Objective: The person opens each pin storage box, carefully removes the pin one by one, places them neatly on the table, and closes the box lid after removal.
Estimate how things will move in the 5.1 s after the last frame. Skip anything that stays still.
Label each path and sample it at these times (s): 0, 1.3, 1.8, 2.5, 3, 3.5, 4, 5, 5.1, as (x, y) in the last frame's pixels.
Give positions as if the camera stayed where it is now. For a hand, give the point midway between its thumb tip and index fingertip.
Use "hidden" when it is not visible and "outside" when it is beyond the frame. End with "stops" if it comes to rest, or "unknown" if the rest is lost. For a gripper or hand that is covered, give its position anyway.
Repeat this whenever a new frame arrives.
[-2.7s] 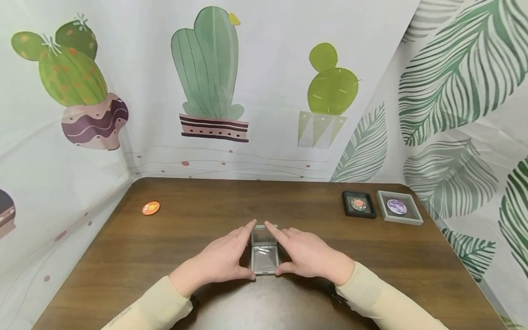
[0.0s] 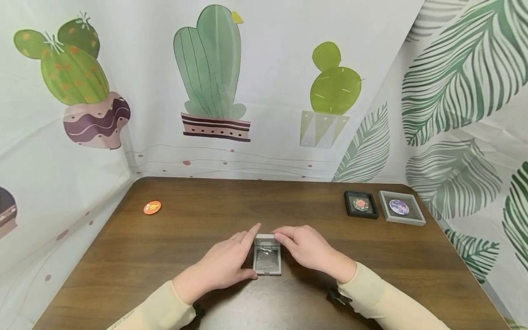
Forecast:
left hand: (253, 248) (253, 254) (251, 256) stops
right hand: (268, 233) (267, 245) (267, 250) (268, 253) (268, 254) stops

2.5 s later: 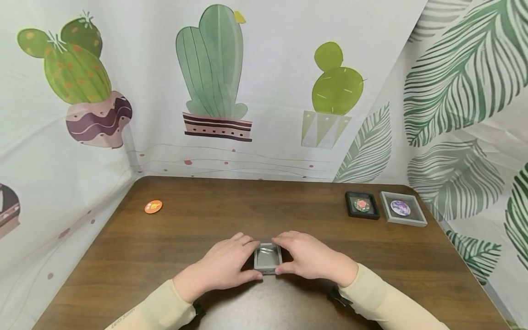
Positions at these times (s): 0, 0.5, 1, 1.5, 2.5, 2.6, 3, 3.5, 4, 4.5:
right hand: (269, 253) (269, 254) (269, 255) (268, 257) (268, 258) (268, 258) (268, 258) (268, 258) (271, 254) (293, 221)

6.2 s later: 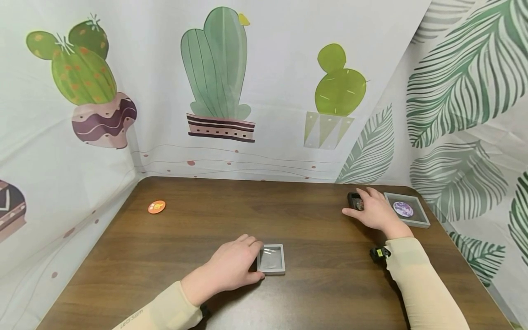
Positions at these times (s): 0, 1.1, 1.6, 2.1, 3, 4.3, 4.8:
small gray pin box with clear lid: (271, 259) (271, 260) (271, 260) (271, 259) (259, 242) (192, 205) (183, 204)
left hand: (255, 260) (256, 260) (255, 262) (257, 259) (245, 243) (181, 206) (174, 205)

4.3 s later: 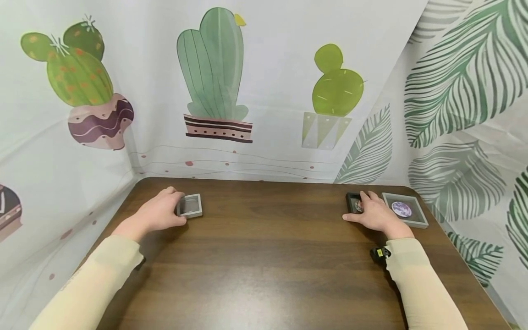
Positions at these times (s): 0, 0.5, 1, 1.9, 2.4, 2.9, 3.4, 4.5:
small gray pin box with clear lid: (190, 206) (181, 205) (176, 204) (172, 207) stops
black pin box with red floral pin: (359, 204) (359, 205) (359, 205) (359, 205) (359, 205) (359, 206) (358, 205) (306, 222)
left hand: (179, 207) (172, 206) (167, 205) (162, 207) stops

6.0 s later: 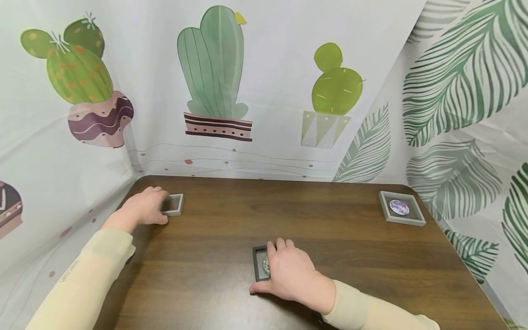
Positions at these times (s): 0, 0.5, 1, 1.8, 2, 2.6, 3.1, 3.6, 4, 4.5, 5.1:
left hand: (161, 206) (161, 206) (162, 207) (165, 201) (176, 200) (211, 215) (231, 238) (243, 251) (250, 264) stops
right hand: (256, 265) (257, 266) (262, 264) stops

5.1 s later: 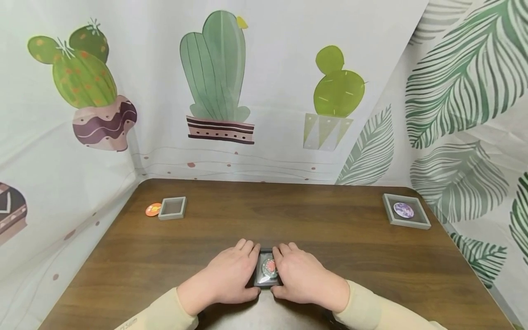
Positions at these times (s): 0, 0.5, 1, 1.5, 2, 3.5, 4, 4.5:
left hand: (253, 265) (250, 269) stops

